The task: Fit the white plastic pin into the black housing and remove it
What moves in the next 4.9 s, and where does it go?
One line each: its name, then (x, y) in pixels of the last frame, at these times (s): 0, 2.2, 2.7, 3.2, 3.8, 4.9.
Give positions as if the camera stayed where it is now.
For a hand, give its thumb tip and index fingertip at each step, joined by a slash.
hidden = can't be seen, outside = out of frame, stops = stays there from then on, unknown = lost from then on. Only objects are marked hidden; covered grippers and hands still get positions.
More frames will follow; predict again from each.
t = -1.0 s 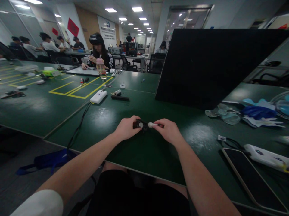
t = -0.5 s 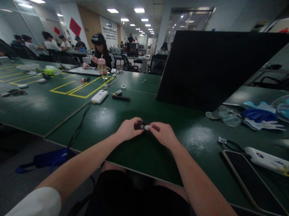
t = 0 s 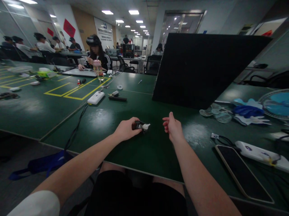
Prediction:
black plastic housing: (137, 125) (156, 121) (139, 118) (141, 124) (142, 123) (138, 119)
white plastic pin: (146, 127) (149, 134) (149, 134) (149, 134) (149, 134) (134, 138)
small white plastic ring: (140, 127) (158, 129) (153, 128) (145, 124) (145, 123) (139, 119)
left hand: (140, 130)/(140, 122) (156, 124)/(154, 116) (140, 121)/(138, 113) (144, 128)/(145, 119) (144, 128)/(143, 118) (139, 121)/(137, 113)

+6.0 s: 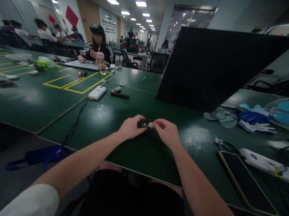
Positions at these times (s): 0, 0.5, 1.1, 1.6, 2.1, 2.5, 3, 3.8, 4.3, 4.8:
black plastic housing: (143, 124) (142, 125) (126, 119) (114, 109) (104, 101) (139, 112) (156, 116) (144, 118) (144, 124) (144, 122)
white plastic pin: (151, 125) (151, 127) (133, 120) (108, 115) (154, 134) (154, 134) (154, 134) (154, 134) (154, 132) (154, 129)
small white plastic ring: (145, 125) (145, 127) (128, 119) (115, 119) (104, 119) (104, 119) (104, 119) (159, 124) (148, 125) (144, 122)
left hand: (146, 129)/(145, 120) (147, 130)/(146, 121) (128, 123)/(128, 113) (103, 113)/(108, 108) (107, 101)/(102, 97) (140, 117)/(138, 109) (155, 120)/(154, 111) (144, 122)/(142, 113) (147, 129)/(147, 119) (144, 125)/(144, 117)
right hand: (153, 124)/(152, 124) (174, 114)/(166, 116) (184, 115)/(172, 118) (176, 115)/(170, 119) stops

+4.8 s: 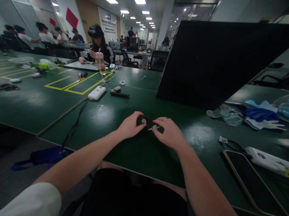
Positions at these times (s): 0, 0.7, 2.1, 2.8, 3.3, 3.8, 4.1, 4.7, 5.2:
black plastic housing: (144, 121) (142, 123) (133, 120) (100, 106) (131, 112) (153, 115) (136, 110) (141, 117) (143, 122)
white plastic pin: (154, 128) (152, 122) (142, 123) (127, 140) stops
small white plastic ring: (144, 121) (144, 125) (135, 121) (105, 116) (105, 116) (105, 116) (149, 127) (153, 122) (147, 124)
left hand: (144, 124)/(143, 116) (145, 128)/(144, 120) (135, 125)/(134, 116) (103, 110)/(103, 101) (133, 116)/(131, 108) (153, 119)/(152, 110) (137, 113)/(133, 106) (142, 120)/(140, 112) (145, 128)/(146, 118)
right hand: (155, 127)/(152, 121) (152, 121)/(151, 120) (179, 112)/(167, 117) (173, 113)/(165, 117) (177, 114)/(167, 118) unknown

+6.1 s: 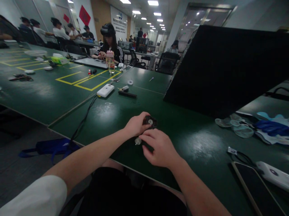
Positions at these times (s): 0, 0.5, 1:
black plastic housing: (150, 122) (146, 119) (144, 118)
white plastic pin: (138, 141) (149, 134) (148, 133)
small white plastic ring: (150, 122) (146, 119) (144, 118)
left hand: (150, 125)/(150, 116) (146, 122)/(146, 113) (145, 120)/(144, 112)
right hand: (147, 144)/(141, 138) (152, 138)/(149, 133) (149, 134)/(148, 132)

